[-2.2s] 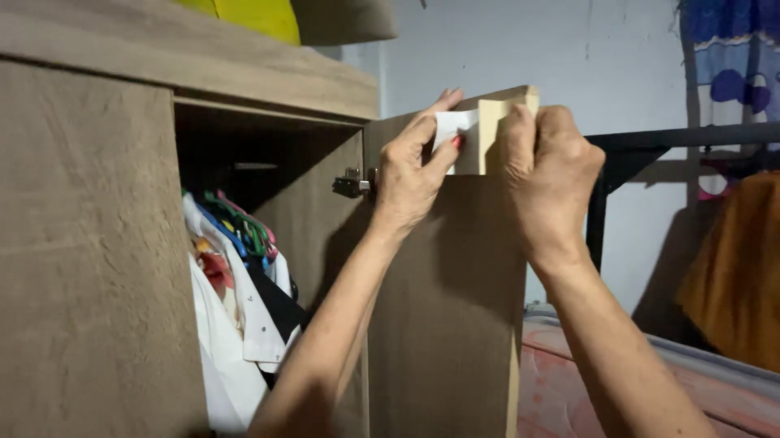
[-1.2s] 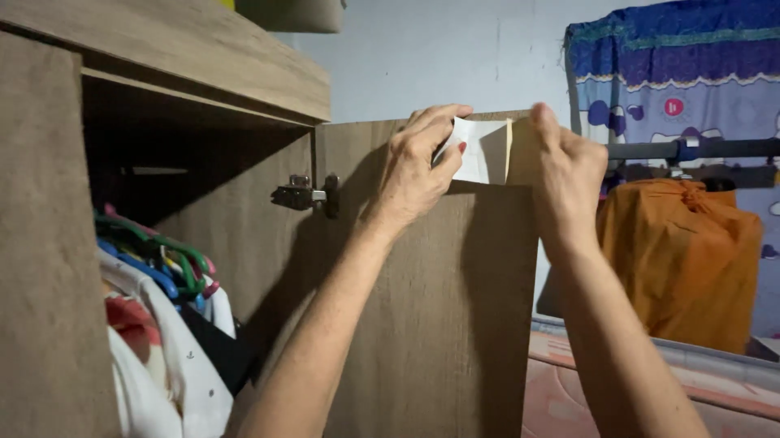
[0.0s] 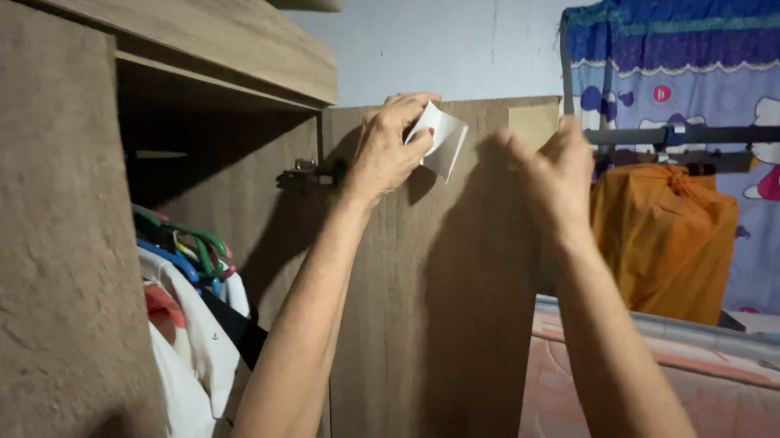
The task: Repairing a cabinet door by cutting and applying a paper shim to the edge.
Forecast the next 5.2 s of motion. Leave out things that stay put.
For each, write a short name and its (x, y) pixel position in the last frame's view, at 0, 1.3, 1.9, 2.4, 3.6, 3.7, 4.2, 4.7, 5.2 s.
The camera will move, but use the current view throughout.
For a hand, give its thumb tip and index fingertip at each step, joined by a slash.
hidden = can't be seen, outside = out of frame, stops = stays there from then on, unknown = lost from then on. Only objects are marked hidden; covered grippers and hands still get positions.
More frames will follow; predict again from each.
wooden cabinet door: (433, 274) (552, 302) (541, 314) (529, 319) (526, 294) (527, 294) (522, 305) (545, 299) (556, 293)
beige adhesive patch: (534, 129) (604, 123) (589, 106) (570, 122) (572, 117) (569, 118) (551, 136) (565, 131) (577, 124)
white backing paper: (441, 140) (479, 182) (523, 185) (524, 217) (507, 232) (503, 230) (514, 236) (528, 248) (526, 253)
left hand: (425, 129)/(433, 114) (438, 157)/(482, 96) (497, 183)/(566, 94) (496, 205)/(557, 122) (474, 203)/(540, 118) (472, 201)/(539, 118) (487, 210)/(545, 120) (495, 215)/(557, 118) (498, 217)/(552, 128)
right hand: (506, 133)/(529, 134) (562, 197)/(629, 135) (561, 171)/(621, 110) (548, 193)/(584, 146) (587, 159)/(543, 145) (586, 166)/(546, 135) (564, 142)/(524, 113) (583, 124)/(546, 97) (585, 154)/(575, 99)

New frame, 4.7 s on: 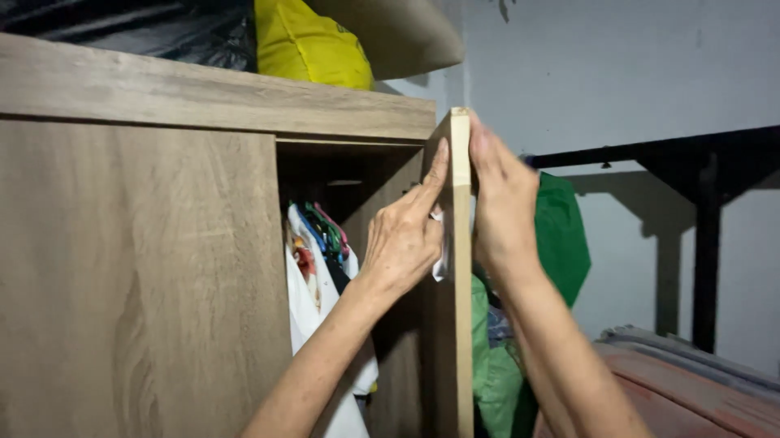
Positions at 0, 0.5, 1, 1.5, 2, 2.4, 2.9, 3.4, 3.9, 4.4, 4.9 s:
wooden cabinet door: (451, 292) (458, 288) (461, 287) (457, 292) (420, 311) (422, 327) (426, 317) (410, 310) (407, 312) (401, 307) (402, 307)
beige adhesive patch: (459, 148) (459, 142) (465, 149) (463, 139) (435, 148) (446, 137) (456, 142) (437, 153) (443, 143) (436, 149) (426, 155)
white backing paper: (439, 246) (443, 251) (441, 249) (440, 250) (416, 268) (397, 295) (331, 304) (304, 320) (297, 316) (314, 322) (324, 323)
left hand: (425, 218)/(439, 140) (430, 221)/(447, 147) (428, 221)/(450, 152) (429, 220)/(445, 155) (411, 229)/(420, 156) (382, 264)/(402, 224) (313, 285)/(337, 229) (284, 299)/(309, 246) (279, 298)/(302, 244) (296, 303)/(320, 248) (307, 301)/(332, 248)
right hand: (477, 141)/(466, 120) (463, 167)/(472, 121) (462, 121)/(455, 104) (461, 134)/(454, 117) (441, 174)/(444, 142) (428, 124)/(454, 134) (436, 146)/(460, 154) (425, 169)/(447, 183) (424, 140)/(444, 138) (419, 151)/(439, 161) (421, 213)/(448, 189)

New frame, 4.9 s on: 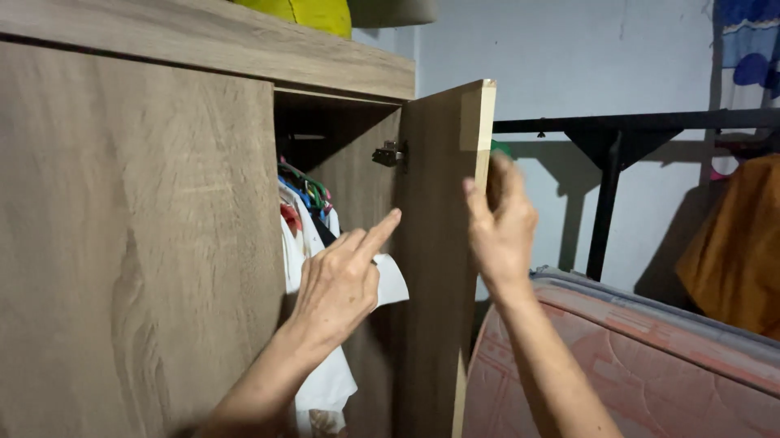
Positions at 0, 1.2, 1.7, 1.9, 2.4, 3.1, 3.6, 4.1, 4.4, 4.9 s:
wooden cabinet door: (439, 262) (496, 247) (505, 248) (511, 246) (531, 259) (765, 332) stops
beige adhesive patch: (479, 118) (527, 103) (515, 119) (520, 114) (532, 128) hidden hidden hidden hidden hidden
white backing paper: (390, 280) (484, 197) (471, 170) (486, 169) (482, 228) outside (721, 366) (758, 333) (723, 326) (723, 326)
left hand: (365, 261)/(394, 208) (500, 178)/(528, 128) (501, 168)/(497, 150) (517, 170)/(524, 137) (540, 216)/(534, 188) outside (727, 368)/(741, 353) (764, 346)/outside outside outside
right hand: (475, 174)/(494, 151) (532, 144)/(538, 67) (542, 107)/(525, 87) (544, 106)/(529, 86) (540, 202)/(539, 166) outside outside outside outside outside

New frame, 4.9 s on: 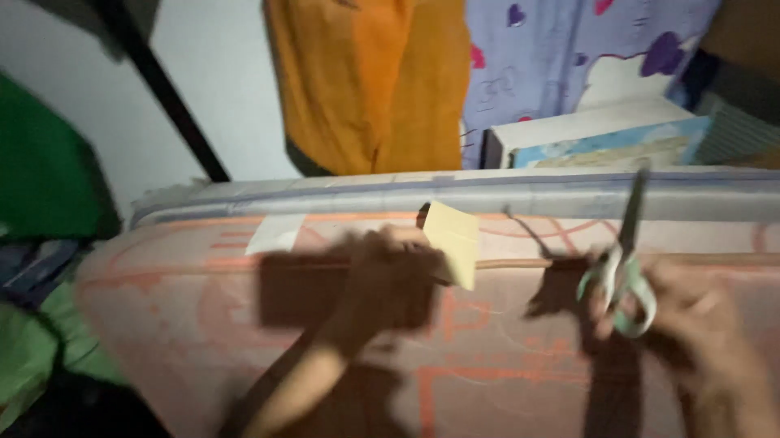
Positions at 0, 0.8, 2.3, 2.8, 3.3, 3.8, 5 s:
green and white scissors: (623, 262) (436, 323) (405, 319) (408, 314) (412, 313) (410, 306) (419, 292)
beige adhesive sheet: (451, 242) (386, 270) (394, 272) (399, 271) (409, 268) (408, 285) (428, 310)
left hand: (436, 271)/(444, 264) (333, 261)/(360, 252) (358, 268)/(364, 267) (365, 264)/(370, 263) (369, 262)/(374, 260) (375, 269)/(380, 272) (379, 273)/(385, 277)
right hand: (624, 295)/(610, 285) (457, 340)/(437, 336) (410, 342)/(399, 330) (414, 338)/(400, 320) (416, 336)/(407, 315) (414, 331)/(405, 313) (430, 312)/(420, 303)

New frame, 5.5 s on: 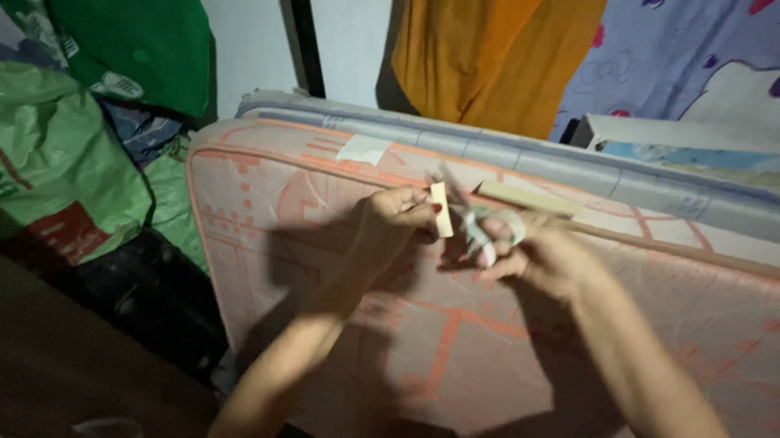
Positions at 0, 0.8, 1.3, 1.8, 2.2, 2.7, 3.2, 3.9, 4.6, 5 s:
green and white scissors: (475, 221) (503, 185) hidden hidden hidden hidden hidden hidden hidden hidden
narrow beige adhesive strip: (441, 209) (373, 164) (216, 229) outside outside outside outside outside outside outside
left hand: (434, 208)/(435, 212) (404, 204)/(401, 184) (203, 240)/(200, 232) outside outside outside outside outside outside outside
right hand: (497, 216)/(477, 219) (522, 164)/(511, 143) unknown

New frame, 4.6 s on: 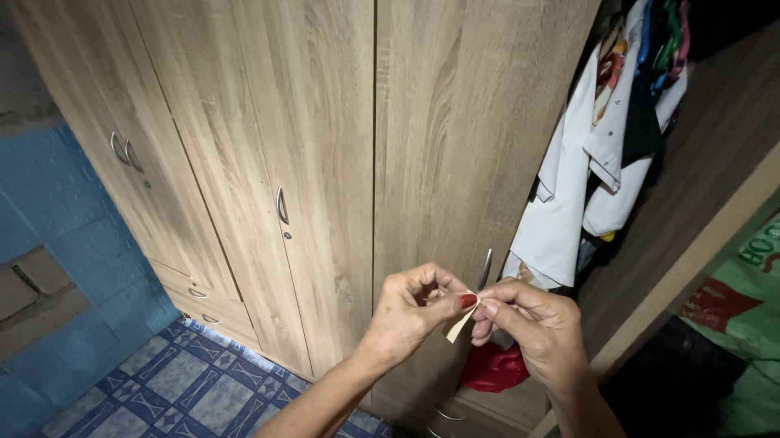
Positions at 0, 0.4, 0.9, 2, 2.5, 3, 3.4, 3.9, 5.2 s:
narrow beige adhesive strip: (463, 319) (463, 317) (463, 317) (450, 314) stops

